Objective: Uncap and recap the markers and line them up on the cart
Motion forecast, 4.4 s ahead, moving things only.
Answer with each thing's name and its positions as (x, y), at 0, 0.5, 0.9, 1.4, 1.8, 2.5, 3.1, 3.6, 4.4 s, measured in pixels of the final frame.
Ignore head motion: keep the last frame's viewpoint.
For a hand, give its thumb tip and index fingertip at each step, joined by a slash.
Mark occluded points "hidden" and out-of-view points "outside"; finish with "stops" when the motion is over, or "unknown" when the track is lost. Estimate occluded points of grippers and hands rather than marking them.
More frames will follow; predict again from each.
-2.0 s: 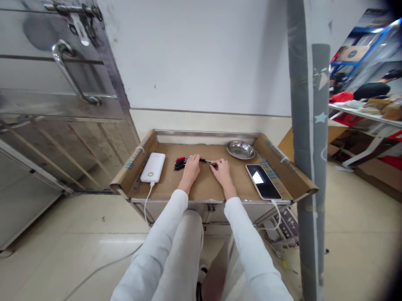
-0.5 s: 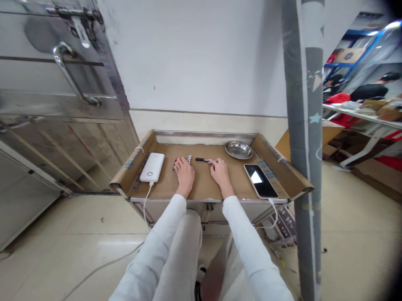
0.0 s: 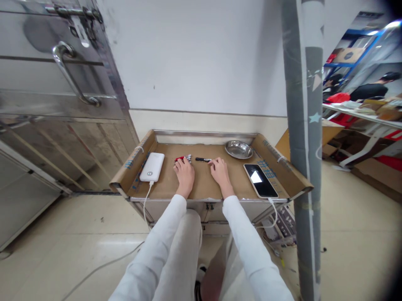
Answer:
black marker: (178, 167) (197, 161) (201, 163) stops
left hand: (188, 165)/(186, 162) (199, 162)/(197, 161) (204, 164)/(202, 161) (201, 161)/(200, 157) (198, 159)/(197, 155) (201, 167)/(202, 166) (201, 167)/(204, 166) (202, 165)/(202, 166) (191, 163)/(192, 160)
right hand: (213, 165)/(209, 165) (211, 164)/(207, 156) (208, 166)/(205, 163) (207, 167)/(204, 164) (207, 166)/(204, 165) (212, 162)/(208, 161) (207, 167)/(204, 165) (210, 165)/(208, 165) (212, 165)/(209, 165)

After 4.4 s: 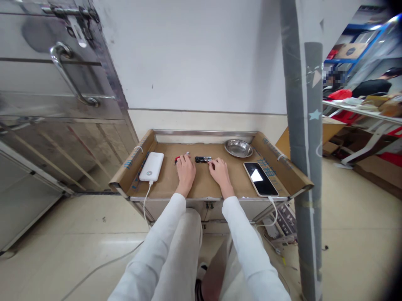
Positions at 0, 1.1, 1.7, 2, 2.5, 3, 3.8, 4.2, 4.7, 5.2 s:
black marker: (183, 165) (202, 164) (204, 163) (204, 163) (203, 161) (204, 160) (200, 161) (202, 162) stops
left hand: (190, 162)/(191, 159) (205, 165)/(203, 161) (199, 160)/(197, 155) (197, 160)/(196, 154) (194, 158)/(194, 156) (195, 160)/(196, 158) (193, 159)/(193, 158) (197, 161)/(198, 161) (198, 165)/(201, 163) (201, 168)/(201, 168)

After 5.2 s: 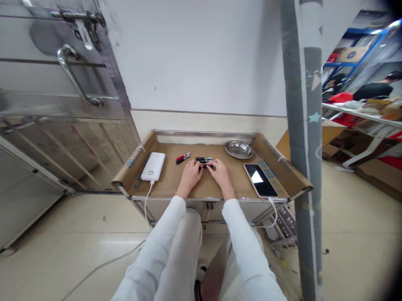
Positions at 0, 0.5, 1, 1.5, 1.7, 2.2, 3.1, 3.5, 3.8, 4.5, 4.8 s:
black marker: (183, 159) (183, 159) (183, 159) (183, 159) (183, 159) (185, 161) (186, 161) (200, 159) (205, 161) stops
left hand: (202, 168)/(202, 168) (200, 165)/(200, 166) (199, 166)/(201, 167) (188, 165)/(184, 159) (186, 165)/(183, 162) (184, 165)/(184, 163) (184, 165)/(184, 163) (196, 161)/(197, 160) (203, 164)/(205, 162) (202, 163)/(200, 157) (197, 160)/(195, 155)
right hand: (208, 166)/(206, 165) (208, 167)/(205, 166) (210, 166)/(207, 165) (210, 165)/(208, 166) (209, 165)/(209, 167) (204, 168)/(204, 167) (207, 168)/(202, 168) (211, 164)/(212, 153) (211, 167)/(207, 160) (209, 167)/(203, 163) (210, 167)/(204, 163)

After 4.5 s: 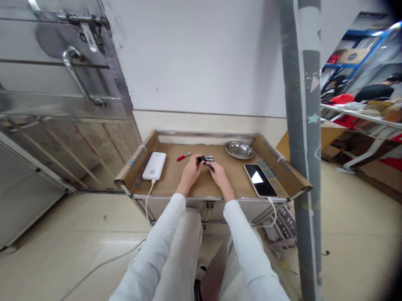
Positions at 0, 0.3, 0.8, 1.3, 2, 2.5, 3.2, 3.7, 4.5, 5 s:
red marker: (183, 157) (183, 157) (183, 157) (183, 157) (183, 157) (183, 157) (183, 157) (183, 157) (185, 158) (204, 165)
left hand: (203, 162)/(201, 157) (198, 159)/(196, 154) (204, 167)/(204, 165) (199, 167)/(203, 166) (203, 168)/(204, 168) (200, 167)/(200, 167) (201, 166)/(201, 168) (190, 164)/(187, 155) (184, 165)/(184, 162) (204, 165)/(206, 163)
right hand: (209, 167)/(203, 163) (210, 167)/(205, 162) (215, 164)/(211, 160) (208, 168)/(204, 164) (213, 172)/(205, 163) (214, 168)/(208, 166) (215, 168)/(208, 167) (216, 169)/(210, 168) (216, 167)/(211, 165) (210, 167)/(206, 162)

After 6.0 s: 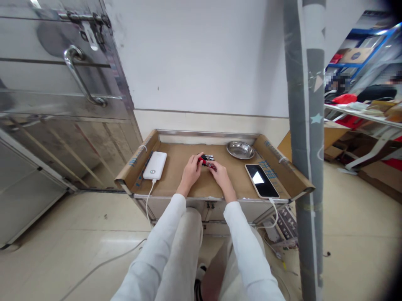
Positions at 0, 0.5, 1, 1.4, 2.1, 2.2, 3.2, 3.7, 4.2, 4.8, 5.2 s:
left hand: (201, 162)/(203, 153) (199, 160)/(200, 154) (198, 160)/(199, 155) (200, 161)/(200, 156) (198, 160)/(198, 154) (198, 160)/(199, 154) (196, 160)/(197, 155) (206, 169)/(206, 170) (202, 167)/(205, 167) (203, 169)/(203, 169) (190, 163)/(191, 161)
right hand: (209, 168)/(206, 162) (209, 166)/(206, 164) (209, 166)/(206, 165) (209, 166)/(206, 164) (209, 166)/(206, 164) (209, 166)/(206, 164) (212, 164)/(209, 164) (216, 162)/(213, 162) (208, 168)/(204, 166) (210, 167)/(207, 168) (221, 166)/(217, 164)

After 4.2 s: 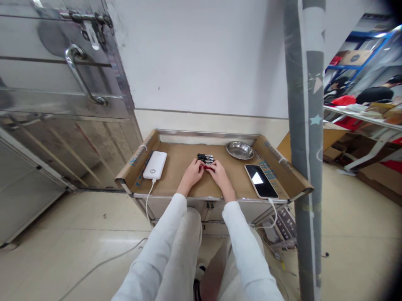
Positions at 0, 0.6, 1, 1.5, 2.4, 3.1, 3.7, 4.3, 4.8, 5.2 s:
red marker: (207, 167) (206, 167) (205, 167) (205, 167) (206, 167) (206, 166) (206, 165) (207, 166) (206, 163) (202, 159)
left hand: (202, 167)/(205, 167) (203, 169)/(203, 169) (190, 163)/(191, 161) (190, 165)/(190, 162) (197, 168)/(199, 168) (201, 164)/(201, 164) (206, 166)/(207, 165) (208, 170)/(208, 167) (205, 164)/(204, 164) (201, 161)/(201, 159)
right hand: (207, 168)/(204, 166) (210, 168)/(207, 168) (220, 166)/(217, 164) (220, 167)/(218, 166) (220, 165)/(216, 164) (211, 167)/(209, 166) (211, 165)/(207, 164) (214, 163)/(212, 162) (213, 164)/(210, 162) (211, 168)/(206, 155)

